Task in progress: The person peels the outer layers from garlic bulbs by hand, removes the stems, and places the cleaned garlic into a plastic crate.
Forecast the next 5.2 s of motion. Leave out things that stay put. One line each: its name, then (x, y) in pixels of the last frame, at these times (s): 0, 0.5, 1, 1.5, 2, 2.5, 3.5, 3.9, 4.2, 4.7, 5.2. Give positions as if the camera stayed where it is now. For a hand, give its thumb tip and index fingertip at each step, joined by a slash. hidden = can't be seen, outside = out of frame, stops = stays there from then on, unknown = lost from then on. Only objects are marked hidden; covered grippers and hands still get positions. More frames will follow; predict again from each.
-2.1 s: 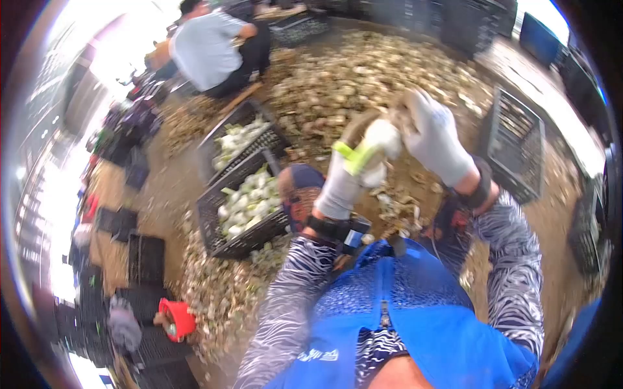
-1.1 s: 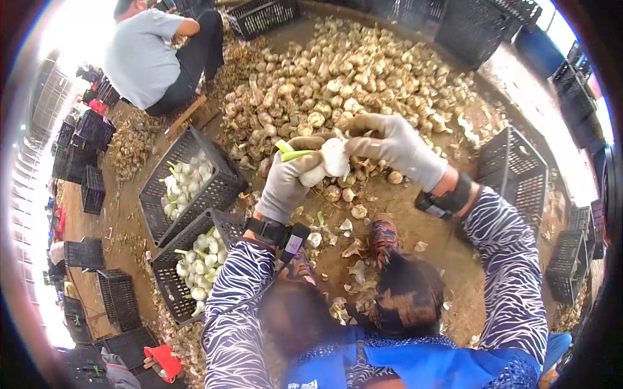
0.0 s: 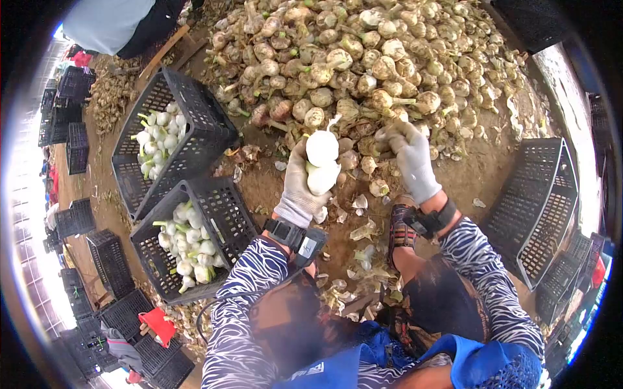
white garlic bulb with green stem: (322, 148) (359, 151) (191, 150) hidden hidden hidden hidden hidden hidden hidden hidden
white garlic bulb with green stem: (322, 178) (354, 182) (204, 165) hidden hidden hidden hidden hidden hidden hidden hidden
garlic bulb: hidden hidden hidden hidden (348, 177) (350, 186) (342, 184) (324, 185) (336, 190) (348, 206) (353, 201)
left hand: (303, 138)/(333, 135) (344, 149)/(367, 147) (188, 156)/(202, 147) (334, 162)/(335, 153) (349, 186)/(355, 171) (362, 199)/(351, 170) (334, 181)/(336, 164) (330, 186)/(321, 168) (325, 173)/(342, 177) (327, 190)/(348, 190) (360, 217)/(357, 185)
right hand: (388, 134)/(382, 127) (389, 208)/(388, 199) (349, 246)/(349, 236) (354, 245)/(355, 235) (358, 228)/(362, 220) (362, 174)/(356, 177) (358, 174)/(356, 165) (351, 192)/(342, 186) (354, 205)/(343, 197) (392, 148)/(384, 141) (401, 146)/(386, 137)

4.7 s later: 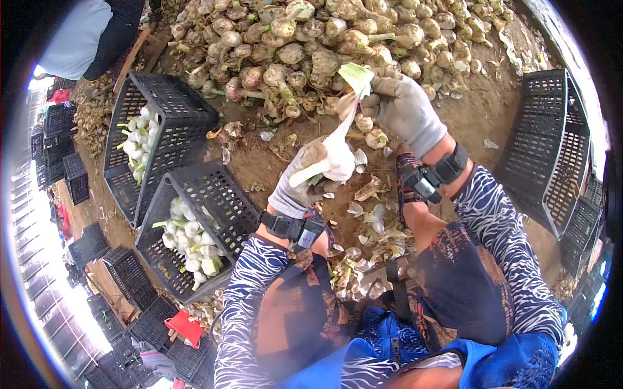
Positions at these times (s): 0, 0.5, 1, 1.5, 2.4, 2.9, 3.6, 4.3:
garlic bulb: (337, 160) (341, 153) (349, 161) (331, 153) (333, 174) (336, 169) (329, 154) (316, 155)
garlic bulb: (364, 102) (364, 102) (364, 102) (364, 102) (364, 102) (346, 120) (322, 132) (321, 105)
green and white garlic peel: (355, 80) (363, 79) (400, 54) hidden hidden hidden hidden hidden
left hand: (307, 145)/(335, 142) (352, 169)/(344, 135) (349, 176)/(334, 124) (350, 168)/(327, 123) (339, 158)/(336, 140) (343, 148)/(328, 125) (359, 147)/(326, 123) (286, 121)/(324, 113)
right hand: (375, 83)/(364, 78) (383, 77)/(364, 72) (421, 63)/(404, 48) (356, 155)/(348, 147) (387, 103)/(392, 96) (372, 121)/(371, 105) (347, 115)/(342, 114) (352, 117)/(345, 107)

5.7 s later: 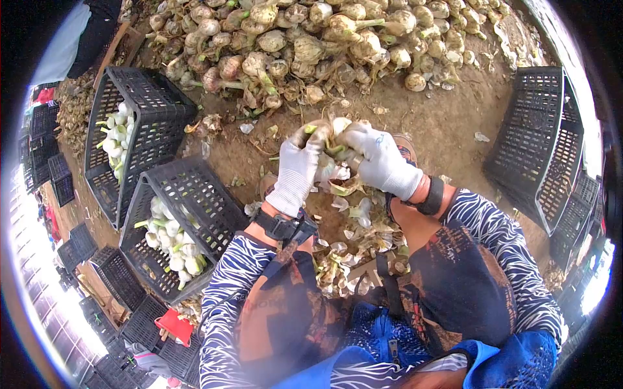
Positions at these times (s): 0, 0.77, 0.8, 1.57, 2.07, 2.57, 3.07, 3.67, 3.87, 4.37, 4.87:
garlic bulb: (323, 167) (275, 166) (276, 166) (223, 185) hidden hidden hidden hidden hidden hidden hidden
garlic bulb: (336, 134) (292, 132) (295, 133) (225, 141) hidden hidden hidden hidden hidden hidden hidden
garlic bulb: (358, 130) (358, 130) (358, 130) (358, 130) (358, 130) (353, 104) (319, 135) (320, 139) (324, 135) (322, 136) (325, 126)
green and white garlic peel: hidden (413, 126) (411, 123) hidden hidden (407, 102) stops
left hand: (324, 128)/(324, 124) (261, 135)/(268, 124) (263, 137)/(270, 125) (210, 160)/(202, 147) (178, 163)/(168, 151) (339, 139)/(316, 104) (340, 155)/(313, 117) (330, 156)/(318, 122) (336, 151)/(317, 111) (314, 146)/(313, 116) (329, 144)/(311, 108)
right hand: (350, 155)/(341, 141) (428, 127)/(427, 115) (422, 126)/(421, 111) (394, 114)/(400, 94) (390, 131)/(393, 99) (358, 99)/(350, 97) (333, 124)/(327, 131) (333, 119)/(329, 128) (343, 115)/(330, 122) (335, 120)/(329, 123) (338, 125)/(337, 123)

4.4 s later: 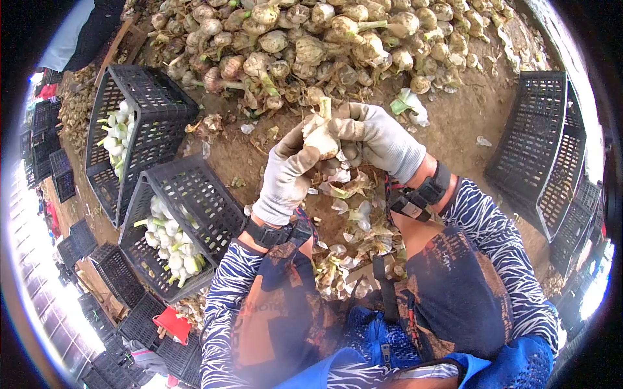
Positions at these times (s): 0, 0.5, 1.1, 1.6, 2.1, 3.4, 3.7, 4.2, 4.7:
garlic bulb: (321, 139) (325, 129) (311, 124) (309, 145) (310, 149) (295, 112) (78, 139) hidden hidden
garlic bulb: hidden hidden hidden hidden hidden (284, 156) (290, 150) (301, 140) (318, 141)
left hand: (313, 150)/(314, 118) (328, 148)/(311, 111) (279, 115)/(309, 111) (294, 119)/(323, 132) (293, 120)/(325, 126) (346, 213)/(339, 184) (293, 165)/(300, 146) (303, 149)/(305, 127) (334, 151)/(320, 124)
right hand: (335, 123)/(329, 126) (338, 128)/(337, 126) (342, 129)/(336, 124) (333, 166)/(316, 159) (345, 110)/(337, 110) (312, 89)/(313, 91) (203, 83)/(211, 69) (318, 134)/(318, 128) (325, 123)/(319, 126)

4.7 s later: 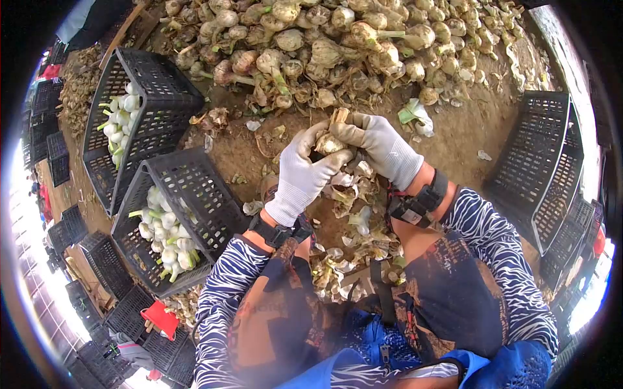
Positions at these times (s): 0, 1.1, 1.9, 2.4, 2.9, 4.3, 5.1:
garlic bulb: (330, 144) (326, 131) (313, 132) (325, 133) (332, 140) (367, 164) (305, 160)
left hand: (347, 155)/(334, 127) (303, 116)/(323, 120) (285, 128)/(312, 118) (300, 126)/(322, 116) (313, 128)/(329, 123) (360, 162)/(337, 122) (311, 144)/(310, 139)
right hand: (340, 126)/(331, 129) (350, 143)/(342, 135) (376, 125)/(376, 99) (347, 130)/(344, 131) (347, 151)/(345, 120) (367, 121)/(359, 116) (359, 141)/(355, 122)

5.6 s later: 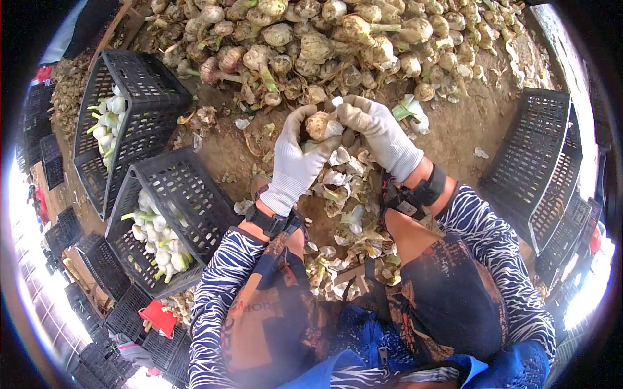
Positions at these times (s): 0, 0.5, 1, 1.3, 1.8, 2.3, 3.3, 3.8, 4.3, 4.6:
garlic bulb: (298, 158) (302, 155) (298, 155) (298, 160) (301, 161) (305, 159) (301, 171) (300, 183) hidden hidden
garlic bulb: (320, 125) (312, 139) (306, 137) (308, 142) (308, 142) (304, 131) (317, 138) (329, 152) (340, 147) (344, 151)
left hand: (337, 137)/(316, 112) (337, 155)/(302, 128) (336, 153)/(293, 126) (336, 159)/(296, 130) (329, 156)/(297, 131) (289, 122)/(305, 118) (294, 146)/(316, 125) (316, 159)/(321, 136) (331, 155)/(326, 138) (333, 157)/(332, 143)
right hand: (337, 108)/(332, 112) (333, 137)/(341, 114) (325, 121)/(318, 127) (321, 126)/(319, 129) (324, 133)/(320, 137) (332, 133)/(331, 128) (337, 113)/(329, 112) (358, 127)/(349, 93) (343, 163)/(342, 142) (349, 169)/(347, 145)

